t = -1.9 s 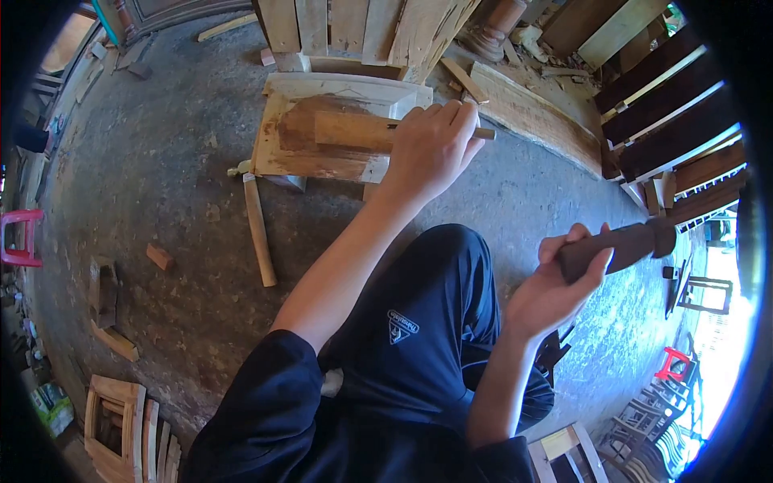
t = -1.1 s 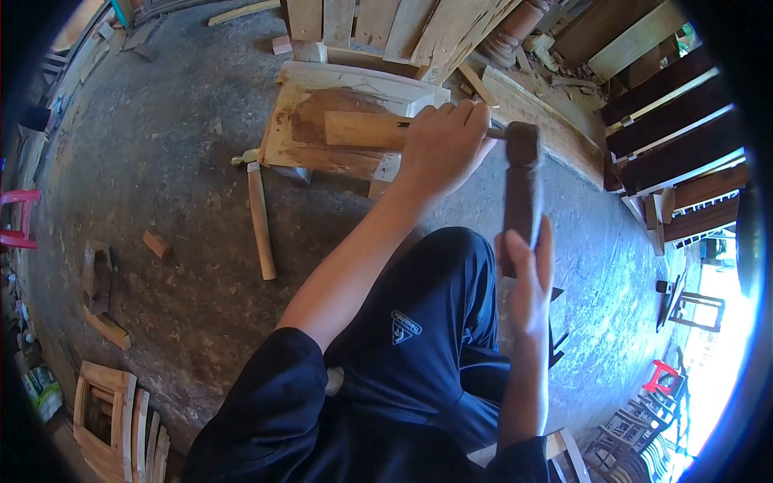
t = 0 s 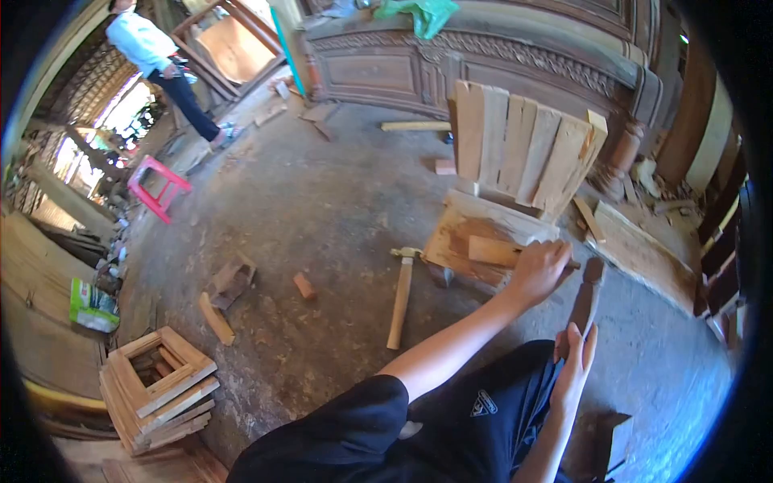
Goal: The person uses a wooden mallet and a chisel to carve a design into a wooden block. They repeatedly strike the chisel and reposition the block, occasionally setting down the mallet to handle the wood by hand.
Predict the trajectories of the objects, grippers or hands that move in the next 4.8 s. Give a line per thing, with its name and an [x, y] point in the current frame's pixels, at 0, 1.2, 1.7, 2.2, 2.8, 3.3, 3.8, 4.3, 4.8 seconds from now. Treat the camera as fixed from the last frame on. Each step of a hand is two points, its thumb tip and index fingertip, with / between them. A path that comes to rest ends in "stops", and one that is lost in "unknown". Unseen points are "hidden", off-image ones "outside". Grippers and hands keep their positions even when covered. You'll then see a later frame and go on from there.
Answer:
dark wooden mallet: [585, 304] [607, 331] [566, 318] [589, 314] [614, 329] [592, 315] [563, 317] stops
left hand: [571, 269]/[563, 257] [557, 278]/[552, 262] [559, 272]/[551, 259] [557, 272]/[551, 254] [555, 268]/[548, 252] [554, 270]/[548, 252] [551, 270]/[546, 257] stops
right hand: [575, 327]/[574, 322] [596, 346]/[589, 341] [555, 338]/[553, 335] [581, 333]/[578, 326] [597, 338]/[597, 329] [577, 331]/[573, 329] [546, 330]/[550, 321] [551, 335]/[554, 334] [551, 334]/[553, 330]

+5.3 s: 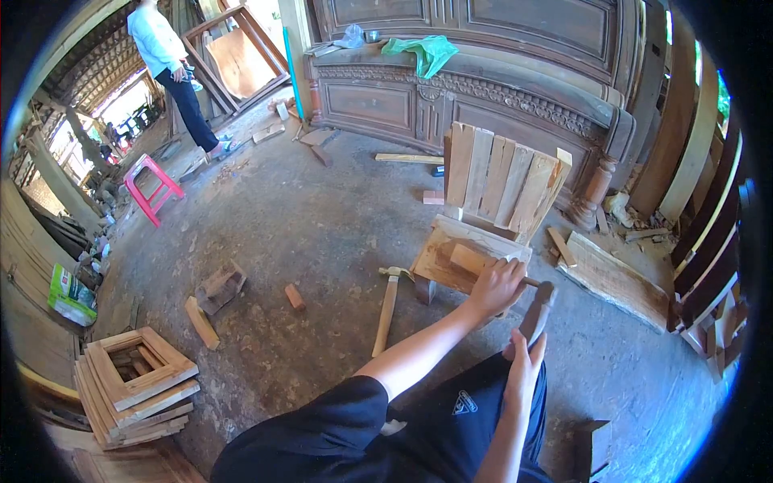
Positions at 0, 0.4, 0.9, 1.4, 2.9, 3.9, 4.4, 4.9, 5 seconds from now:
dark wooden mallet: [533, 320] [542, 321] [555, 342] [542, 336] [537, 340] [534, 339] [533, 338] [574, 339] [551, 330]
metal chisel: [513, 277] [513, 276] [522, 293] [474, 265] [468, 245] [512, 291] [511, 287] stops
left hand: [525, 285]/[521, 271] [524, 284]/[520, 271] [524, 291]/[543, 279] [482, 266]/[475, 254] [482, 245]/[478, 243] [516, 298]/[525, 290] [518, 295]/[521, 287] stops
right hand: [523, 331]/[528, 328] [527, 331]/[532, 327] [542, 350]/[546, 350] [529, 344]/[533, 346] [524, 349]/[528, 349] [521, 348]/[526, 350] [521, 347]/[525, 348] [549, 340]/[566, 332] [523, 345]/[537, 338]

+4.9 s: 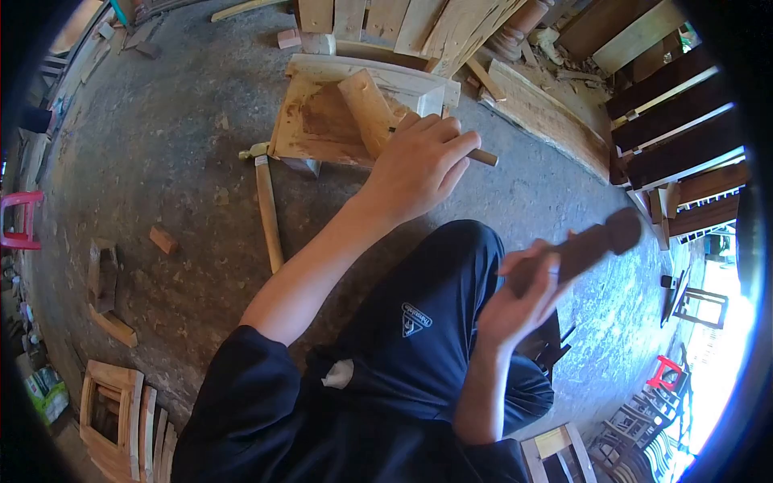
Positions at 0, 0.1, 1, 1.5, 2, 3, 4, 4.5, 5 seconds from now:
dark wooden mallet: [575, 252] [531, 229] [538, 233] [527, 234] [576, 272] [473, 213] [511, 179] [543, 198] [523, 182]
metal chisel: [447, 146] [447, 144] [441, 141] [439, 142] [436, 141] [430, 136] [424, 117] [418, 120] [414, 120]
left hand: [462, 159]/[467, 148] [463, 156]/[468, 144] [453, 152]/[461, 145] [454, 150]/[463, 142] [450, 151]/[460, 143] [446, 142]/[453, 134] [443, 124]/[447, 113] [437, 126]/[440, 114] [435, 125]/[437, 116]
right hand: [537, 254]/[554, 231] [491, 257]/[508, 237] [515, 247]/[517, 231] [497, 243]/[501, 221] [567, 277]/[567, 245] [450, 243]/[458, 217] [499, 202]/[492, 189] [510, 208]/[501, 189] [510, 208]/[501, 185]

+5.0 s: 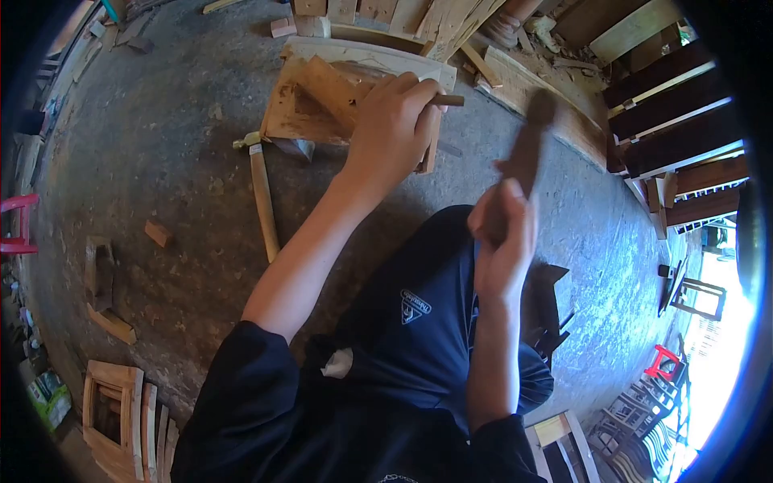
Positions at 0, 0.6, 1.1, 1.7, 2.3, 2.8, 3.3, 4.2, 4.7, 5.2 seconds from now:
dark wooden mallet: [522, 163] [487, 189] [488, 197] [479, 200] stops
metal chisel: [411, 101] [331, 48] [311, 91] [319, 88] [363, 112] [360, 85] [362, 92] [314, 68] [428, 132] [438, 125]
carved wooden block: [337, 95] [337, 95] [341, 102] [337, 84] [374, 94] stops
left hand: [432, 106]/[433, 98] [354, 36]/[361, 34] [357, 130]/[348, 66] [359, 98]/[313, 73] [396, 113]/[364, 83] [392, 81]/[372, 77] [392, 88]/[381, 81] [353, 57]/[335, 63] [451, 136]/[440, 127] [464, 142]/[454, 130]
right hand: [510, 189]/[500, 167] [479, 210]/[467, 201] [480, 217]/[470, 215] [471, 218]/[462, 221] [470, 217]/[462, 222] [470, 221]/[462, 225] [467, 220]/[459, 224] [471, 221]/[463, 223] [472, 219]/[461, 220] [477, 217]/[459, 210]

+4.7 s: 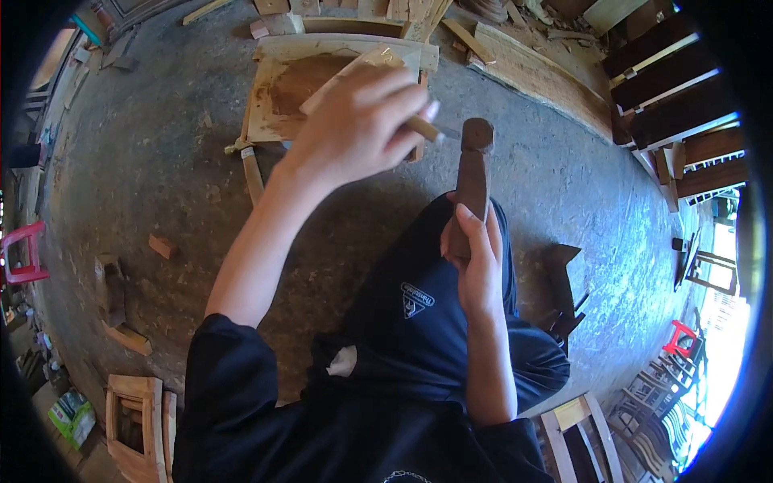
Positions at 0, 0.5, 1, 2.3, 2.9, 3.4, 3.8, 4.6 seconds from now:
dark wooden mallet: [471, 188] [469, 189] [562, 225] [447, 204] [457, 207] [470, 216] [458, 205] [499, 203]
metal chisel: [405, 117] [418, 108] [417, 102] [412, 103] [410, 98] [411, 99] [410, 98] [448, 163]
left hand: [431, 119]/[417, 110] [449, 123]/[436, 111] [456, 106]/[429, 103] [456, 110]/[431, 106] [450, 103]/[431, 99] [444, 109]/[433, 101] [441, 104]/[432, 100] [473, 152]/[462, 144]
right hand: [466, 207]/[455, 208] [471, 204]/[452, 197] [520, 248]/[534, 206] [409, 246]/[435, 211] [409, 227]/[432, 200] [433, 230]/[443, 205] [419, 223]/[414, 204] [473, 219]/[464, 201]

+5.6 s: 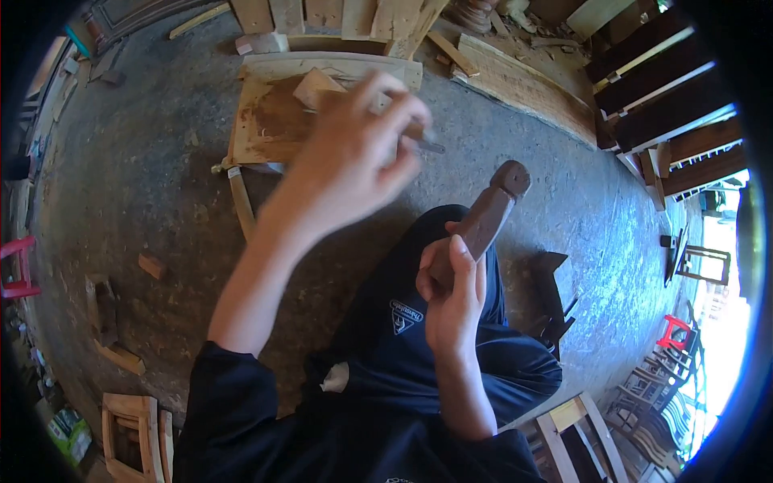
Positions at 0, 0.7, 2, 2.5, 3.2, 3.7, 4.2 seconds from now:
dark wooden mallet: [482, 222] [491, 228] [577, 146] [523, 129] [569, 88] [557, 84] [530, 91]
metal chisel: [411, 135] [415, 114] [408, 97] [407, 93] [404, 88] stops
left hand: [406, 147]/[415, 128] [459, 122]/[445, 106] [452, 98]/[433, 82] [445, 87]/[431, 72] [442, 80]/[423, 66] stops
right hand: [462, 240]/[453, 225] [478, 243]/[466, 229] [570, 175]/[560, 143] [540, 161]/[536, 141] [584, 108]/[557, 102] [580, 113]/[553, 106] [539, 116]/[528, 122]

